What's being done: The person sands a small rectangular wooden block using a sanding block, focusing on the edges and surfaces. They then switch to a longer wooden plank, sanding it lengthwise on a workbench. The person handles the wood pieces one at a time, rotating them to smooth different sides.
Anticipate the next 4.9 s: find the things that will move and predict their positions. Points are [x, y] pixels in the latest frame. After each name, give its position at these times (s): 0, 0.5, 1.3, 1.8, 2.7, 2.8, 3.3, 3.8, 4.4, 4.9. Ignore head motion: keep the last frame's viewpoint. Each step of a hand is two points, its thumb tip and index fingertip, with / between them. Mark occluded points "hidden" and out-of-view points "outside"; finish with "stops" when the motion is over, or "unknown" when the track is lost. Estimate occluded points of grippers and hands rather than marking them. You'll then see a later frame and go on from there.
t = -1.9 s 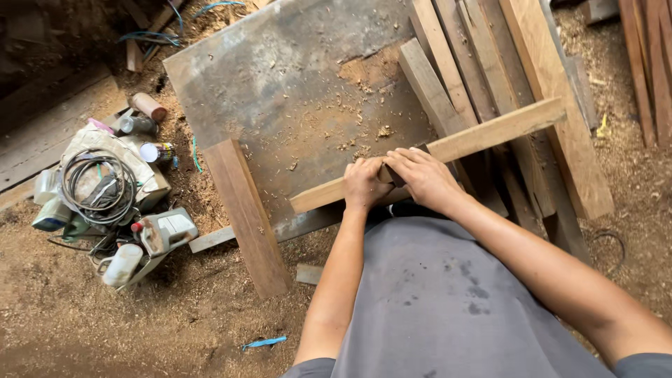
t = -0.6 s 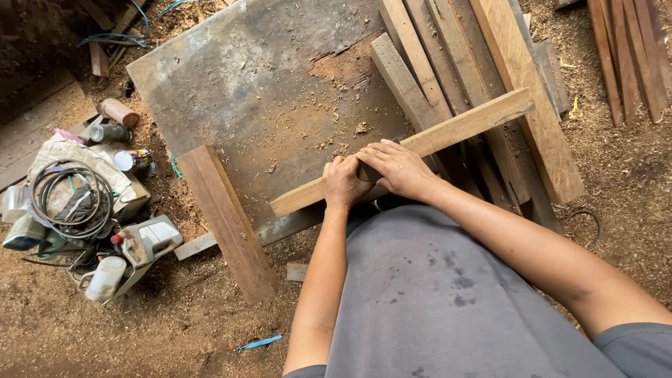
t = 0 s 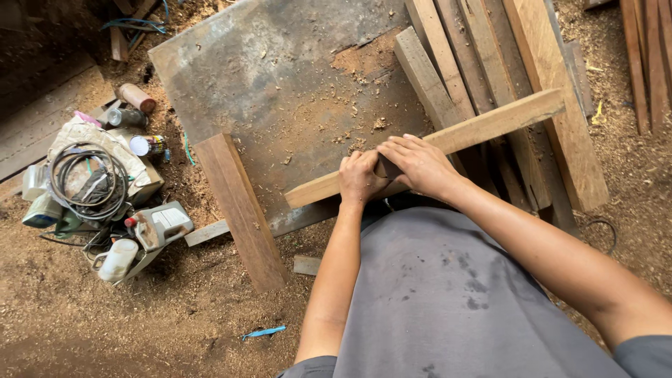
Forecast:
long light wooden plank: [425, 148] [382, 163] [390, 164] [390, 162] [367, 167] [365, 166] [362, 169] [361, 173] stops
dark sandpaper piece: [387, 166] [379, 169] [421, 153] [430, 147] [424, 146] [433, 141] [470, 124] [477, 141] [478, 151] [451, 146]
left hand: [386, 169]/[380, 155] [357, 186]/[355, 163] [376, 182]/[380, 156] [374, 177]/[378, 155] [380, 171]/[381, 147] [381, 171]/[382, 147] [382, 171]/[379, 144] [377, 180]/[372, 155] [440, 163]/[438, 133] [439, 147]/[436, 141]
right hand: [400, 182]/[382, 146] [386, 186]/[366, 155] [424, 165]/[408, 133] [428, 164]/[417, 126] [428, 163]/[409, 130] [438, 157]/[419, 125] [420, 168]/[400, 131] [411, 142]/[412, 120] [436, 120]/[425, 107] [433, 142]/[438, 131]

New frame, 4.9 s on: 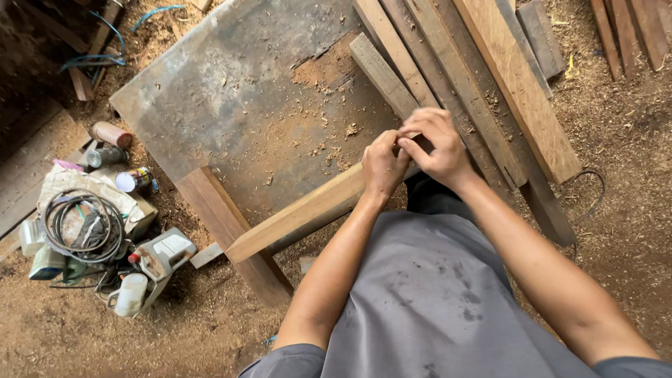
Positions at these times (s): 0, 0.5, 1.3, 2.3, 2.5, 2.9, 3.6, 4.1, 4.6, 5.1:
long light wooden plank: [338, 191] [343, 191] [349, 182] [350, 184] [348, 182] [349, 183] [346, 187] stops
dark sandpaper piece: [418, 145] [422, 134] [375, 160] [399, 154] [407, 149] [410, 150] [374, 169] [408, 147] [421, 132] [395, 155]
left hand: [409, 145]/[405, 140] [400, 145]/[389, 137] [360, 182]/[350, 167] [361, 187]/[351, 169] [361, 188]/[351, 170] [363, 189]/[351, 166] [367, 184]/[355, 163] [366, 185]/[352, 166] [384, 176]/[372, 147] [384, 176]/[373, 149]
right hand: [400, 145]/[403, 132] [428, 151]/[423, 137] [385, 165]/[382, 163] [395, 155]/[386, 154] [410, 147]/[394, 149] [410, 145]/[395, 142] [385, 167]/[371, 167] [407, 146]/[396, 148] [425, 130]/[415, 124] [412, 157]/[393, 149]

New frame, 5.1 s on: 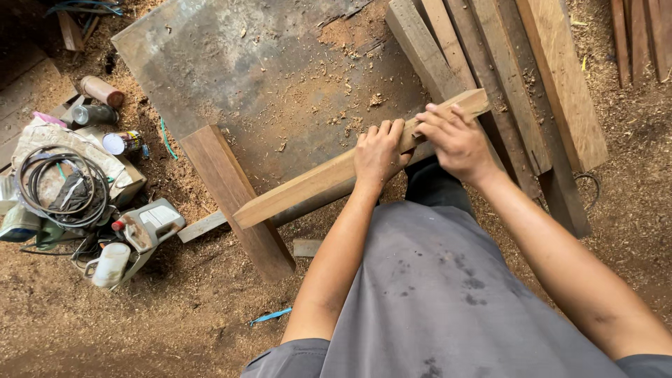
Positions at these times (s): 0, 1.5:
dark sandpaper piece: [423, 132] [396, 152]
left hand: [405, 154]/[399, 124] [389, 160]/[374, 131]
right hand: [440, 136]/[422, 126] [408, 150]/[395, 150]

